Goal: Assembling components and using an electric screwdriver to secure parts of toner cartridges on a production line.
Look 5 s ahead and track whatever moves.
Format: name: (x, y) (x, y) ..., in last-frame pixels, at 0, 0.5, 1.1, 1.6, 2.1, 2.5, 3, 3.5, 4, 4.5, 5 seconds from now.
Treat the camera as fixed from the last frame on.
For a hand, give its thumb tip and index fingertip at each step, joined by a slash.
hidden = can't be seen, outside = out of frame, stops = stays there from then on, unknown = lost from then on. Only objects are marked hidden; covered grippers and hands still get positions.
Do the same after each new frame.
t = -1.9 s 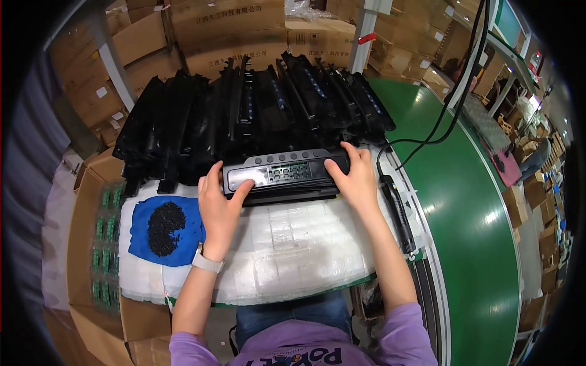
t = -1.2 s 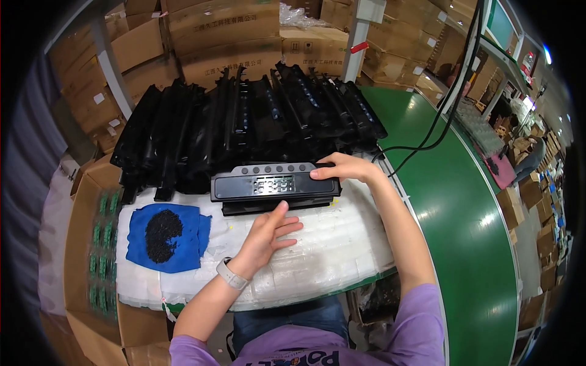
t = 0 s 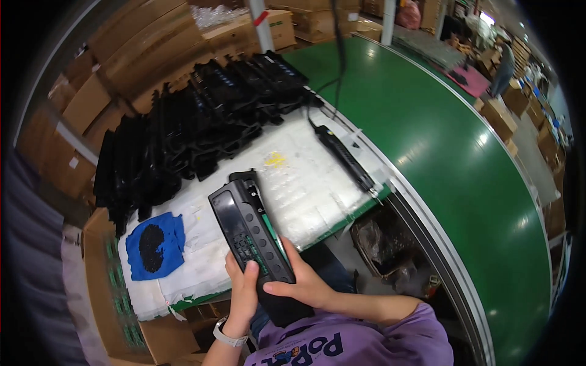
stack of assembled black control panels: (256, 247) (327, 222) (490, 194) (497, 229) stops
black plastic panel housing: hidden hidden hidden hidden hidden hidden hidden hidden (242, 224) (263, 231) (263, 234)
black plastic panel housing: (214, 83) (214, 83) (214, 83) (214, 83) (214, 83) (214, 83) (218, 85) (204, 75) (252, 189) (245, 197) (244, 197)
left hand: (252, 261)/(243, 243) (356, 263)/(337, 221) (449, 213)/(450, 202) (339, 220)/(347, 215) (235, 208)/(235, 203) (250, 211)/(251, 210) (250, 209)/(250, 209) (244, 212)/(245, 210) (169, 194)/(183, 178) (220, 230)/(192, 204) (225, 236)/(195, 208)
right hand: (265, 286)/(276, 235) (353, 288)/(379, 227) (507, 193)/(513, 195) unknown

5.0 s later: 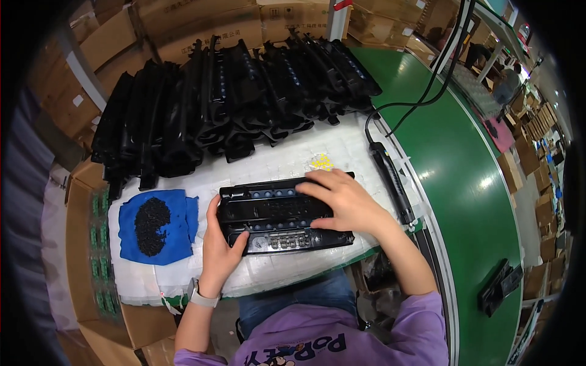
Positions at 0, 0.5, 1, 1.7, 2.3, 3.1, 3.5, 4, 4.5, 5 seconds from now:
black plastic panel housing: (286, 238) (296, 237) (298, 246) (298, 228) (300, 228) (289, 228) stops
black plastic panel housing: (284, 209) (282, 195) stops
black plastic panel housing: (284, 198) (278, 160) (286, 172) (273, 163) stops
black plastic panel housing: hidden hidden (310, 59) (310, 59) (281, 53) (299, 262) (289, 259) (308, 256) stops
left hand: (247, 234)/(218, 196) (262, 238)/(254, 213) (270, 271)/(258, 231) (279, 256)/(261, 214) (278, 255)/(260, 216) (269, 288)/(255, 260) (225, 290)/(211, 275) (136, 314)/(129, 313) (140, 303)/(134, 304) (102, 298)/(101, 298)
right hand: (318, 212)/(311, 188) (327, 174)/(322, 163) (307, 178)/(301, 165) (312, 75)/(315, 61) (307, 85)/(305, 75) (340, 271)/(341, 250) (313, 276)/(314, 262) (210, 314)/(197, 309) (185, 294)/(174, 283) (185, 293)/(172, 283)

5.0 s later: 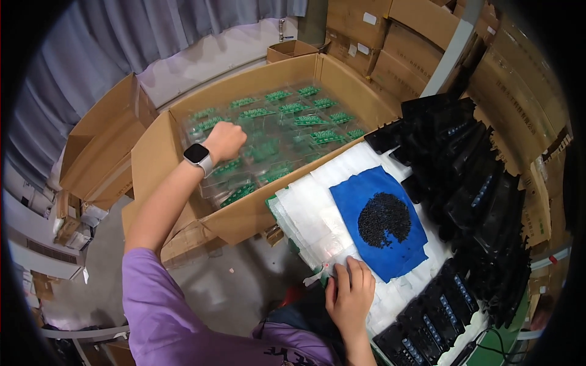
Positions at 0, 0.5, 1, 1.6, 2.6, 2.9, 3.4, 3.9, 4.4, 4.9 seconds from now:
clear plastic tray of circuit boards: (270, 128) (241, 138) (247, 130) stops
bunch of green circuit boards: hidden hidden (270, 165) (254, 141) (303, 125) (311, 153) (308, 116) (415, 313) (437, 333) (431, 320)
green circuit board: hidden hidden hidden hidden hidden hidden hidden hidden (446, 352) (447, 335)
left hand: (230, 147)/(229, 145) (171, 169)/(169, 161) (267, 176)/(265, 153) (251, 155)/(253, 135) (303, 138)/(294, 128) (306, 161)/(303, 150) (308, 128)/(302, 114) (413, 340)/(428, 296) (441, 340)/(444, 332) (438, 321)/(434, 323)
right hand: (334, 281)/(341, 267) (336, 283)/(342, 269) (331, 282)/(339, 268) (326, 284)/(335, 270) (324, 283)/(334, 266) (324, 283)/(333, 266) (319, 278)/(331, 263) (402, 337)/(436, 321) (437, 354)/(453, 345) (435, 343)/(445, 333)

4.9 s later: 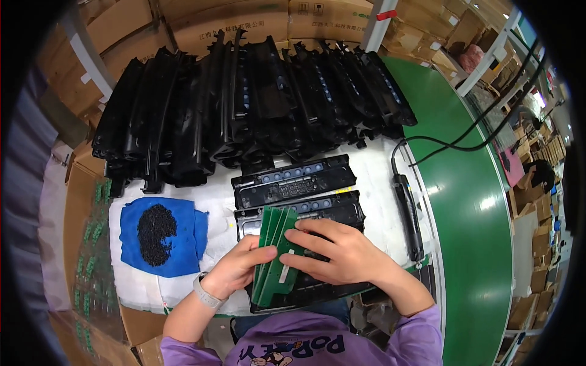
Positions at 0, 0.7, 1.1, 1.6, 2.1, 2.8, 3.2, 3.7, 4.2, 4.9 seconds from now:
bunch of green circuit boards: (272, 254) (226, 228) (233, 231) (232, 229) (231, 228) (235, 229) (236, 231) (230, 238) (238, 244) (218, 229)
green circuit board: (285, 265) (297, 197) (291, 179) (290, 181) (293, 179) (298, 180) (288, 183) stops
green circuit board: hidden (236, 231) (242, 234) (239, 232) (240, 231) (243, 233) (243, 233) (243, 241) (257, 260) (295, 224)
left hand: (276, 250)/(289, 244) (220, 218)/(242, 208) (232, 227)/(247, 211) (225, 227)/(244, 211) (225, 225)/(246, 211) (233, 229)/(247, 214) (226, 223)/(249, 211) (226, 234)/(250, 222) (229, 232)/(259, 221) (200, 211)/(229, 204)
right hand: (308, 265)/(292, 256) (327, 208)/(318, 195) (316, 193)/(306, 179) (310, 192)/(309, 183) (314, 190)/(314, 181) (317, 193)/(318, 181) (310, 199)/(307, 181) (262, 255)/(256, 244) (286, 250)/(276, 242) (324, 230)/(312, 222)

